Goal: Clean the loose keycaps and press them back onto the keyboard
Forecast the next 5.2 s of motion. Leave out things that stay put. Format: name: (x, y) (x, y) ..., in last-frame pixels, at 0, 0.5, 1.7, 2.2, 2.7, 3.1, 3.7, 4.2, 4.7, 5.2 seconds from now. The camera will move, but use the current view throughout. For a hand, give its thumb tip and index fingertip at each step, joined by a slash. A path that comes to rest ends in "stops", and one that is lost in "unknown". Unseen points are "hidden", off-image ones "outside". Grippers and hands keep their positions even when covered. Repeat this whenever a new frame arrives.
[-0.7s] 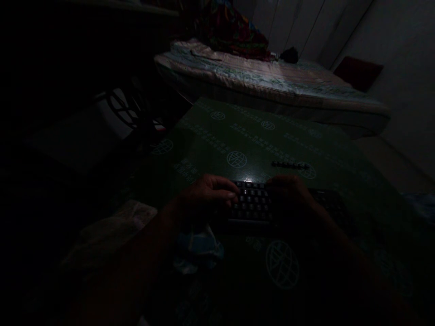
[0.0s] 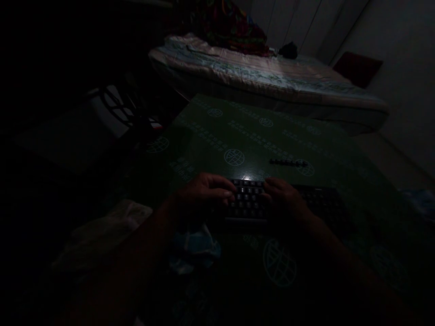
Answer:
blue patterned cloth: (194, 250) (194, 250) (194, 250) (194, 250) (194, 250) (194, 250) (194, 250) (194, 250) (194, 250) (175, 244)
black keycap: (272, 161) (272, 161) (272, 161) (272, 161) (263, 166) (253, 172) (235, 182) (226, 183) (222, 181) (219, 177)
left hand: (231, 196)/(235, 192) (229, 193)/(232, 188) (227, 186)/(228, 181) (225, 186)/(226, 182) (225, 188)/(227, 184) (225, 189)/(228, 185) (231, 188)/(232, 184) (228, 185)/(230, 181) (221, 176)/(220, 170) (218, 177)/(217, 168)
right hand: (263, 195)/(261, 191) (270, 192)/(265, 188) (263, 192)/(261, 189) (267, 187)/(264, 185) (275, 161)/(272, 159) (273, 162)/(272, 164) (238, 189)/(235, 186) (227, 187)/(222, 182) (219, 197)/(223, 182) (172, 267)/(176, 252)

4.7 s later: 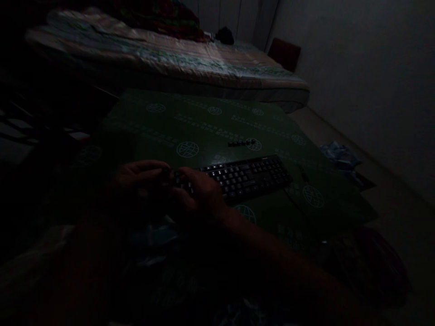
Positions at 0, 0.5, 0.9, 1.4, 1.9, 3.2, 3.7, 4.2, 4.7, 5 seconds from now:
blue patterned cloth: (152, 244) (133, 251) (172, 197) (171, 175) (180, 170) (163, 228) (182, 228) stops
black keycap: (170, 176) (166, 173) hidden hidden hidden (181, 176) (186, 180) (212, 171) (228, 165) (227, 166)
left hand: (168, 172)/(166, 167) (165, 173)/(163, 165) (172, 181)/(172, 174) (173, 186)/(174, 178) (177, 176)/(176, 172) (180, 180)/(182, 177) (185, 185)/(187, 182) (185, 185)/(189, 179) stops
right hand: (170, 191)/(172, 177) (136, 273)/(138, 259) (183, 206)/(176, 205) (176, 187)/(168, 179) (183, 179)/(181, 178) (173, 245)/(170, 223) (193, 186)/(186, 184) (196, 183)/(188, 181) (232, 166)/(230, 168) (231, 168)/(230, 170)

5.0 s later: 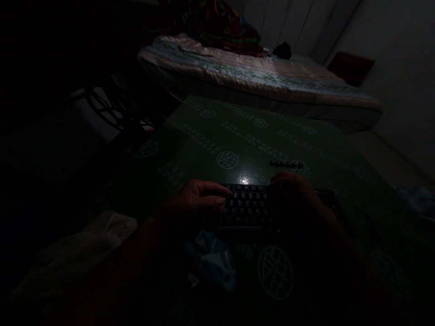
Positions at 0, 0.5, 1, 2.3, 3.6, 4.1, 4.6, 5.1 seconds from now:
blue patterned cloth: (213, 259) (213, 259) (213, 259) (213, 259) (213, 259) (213, 259) (213, 259) (215, 229)
black keycap: (272, 163) (272, 163) (272, 163) (272, 163) (251, 175) (222, 194) (219, 196) (218, 194)
left hand: (225, 202)/(230, 195) (226, 204)/(229, 196) (226, 204)/(230, 196) (222, 198)/(225, 191) (222, 201)/(225, 193) (219, 199)/(220, 193) (217, 200)/(217, 190) (217, 198)/(216, 187)
right hand: (273, 190)/(270, 192) (273, 189)/(271, 193) (268, 196)/(268, 196) (278, 191)/(272, 192) (253, 177)/(249, 178) (221, 205)/(214, 196) (214, 214)/(215, 198) (199, 250)/(199, 245)

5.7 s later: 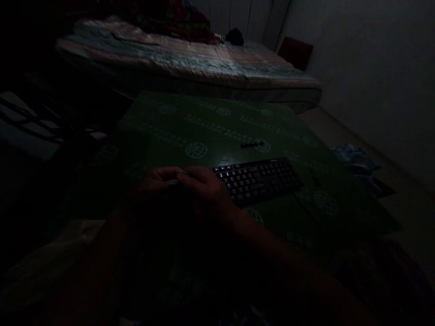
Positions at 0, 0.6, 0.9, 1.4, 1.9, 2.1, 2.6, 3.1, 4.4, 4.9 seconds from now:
blue patterned cloth: (181, 177) (184, 179) (187, 179) (186, 179) (185, 174) (189, 176) (188, 176) (192, 175) (188, 178) (186, 179)
left hand: (183, 188)/(183, 178) (187, 180)/(187, 168) (188, 176)/(187, 164) (188, 174)/(184, 170) (189, 176)/(187, 170) (190, 178)/(188, 171) (191, 181)/(191, 169) (193, 177)/(192, 169) (189, 171)/(188, 170) (190, 179)/(188, 173)
right hand: (183, 191)/(173, 183) (191, 188)/(183, 177) (194, 185)/(184, 182) (196, 189)/(188, 179) (194, 187)/(188, 175) (195, 189)/(190, 178) (194, 188)/(189, 177) (199, 187)/(196, 176) (195, 187)/(191, 174) (194, 188)/(190, 182)

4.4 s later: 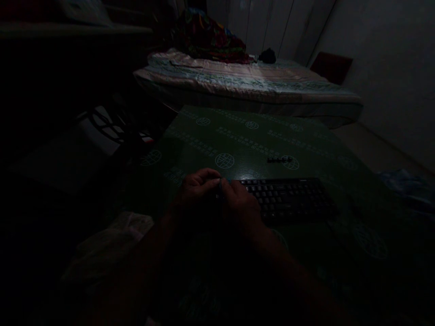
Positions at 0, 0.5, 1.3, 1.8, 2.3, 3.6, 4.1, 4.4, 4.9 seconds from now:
blue patterned cloth: (220, 187) (218, 187) (225, 192) (225, 191) (224, 187) (197, 243) (217, 241) stops
black keycap: hidden hidden hidden hidden hidden (222, 184) (227, 194) (228, 192) (232, 195)
left hand: (221, 180)/(220, 178) (221, 188)/(219, 181) (226, 187)/(222, 176) (227, 183)/(222, 176) (227, 189)/(225, 183) (224, 183)/(220, 177) (229, 194)/(227, 186) (230, 195)/(229, 186) (231, 200)/(232, 193)
right hand: (225, 196)/(221, 183) (223, 196)/(219, 190) (223, 196)/(220, 187) (227, 195)/(224, 191) (225, 191)/(219, 181) (197, 249)/(196, 242) (227, 204)/(223, 199) (229, 200)/(224, 196) (233, 203)/(229, 205)

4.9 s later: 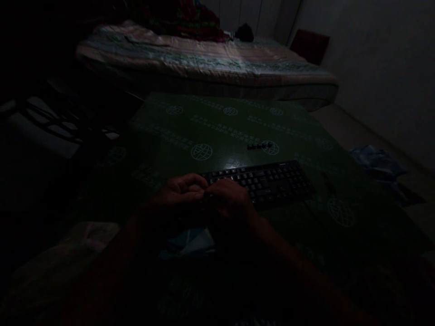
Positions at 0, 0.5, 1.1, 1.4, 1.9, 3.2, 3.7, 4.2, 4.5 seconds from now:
black keycap: (205, 191) (253, 169) (248, 169) (248, 169) (248, 169) hidden hidden hidden hidden
right hand: (208, 199)/(204, 201) (253, 173)/(249, 173) (250, 170)/(247, 172) (250, 171)/(247, 173) (250, 171)/(248, 173) (251, 172)/(251, 176) (251, 171)/(252, 175) (252, 172)/(252, 176) (248, 176)/(247, 178)

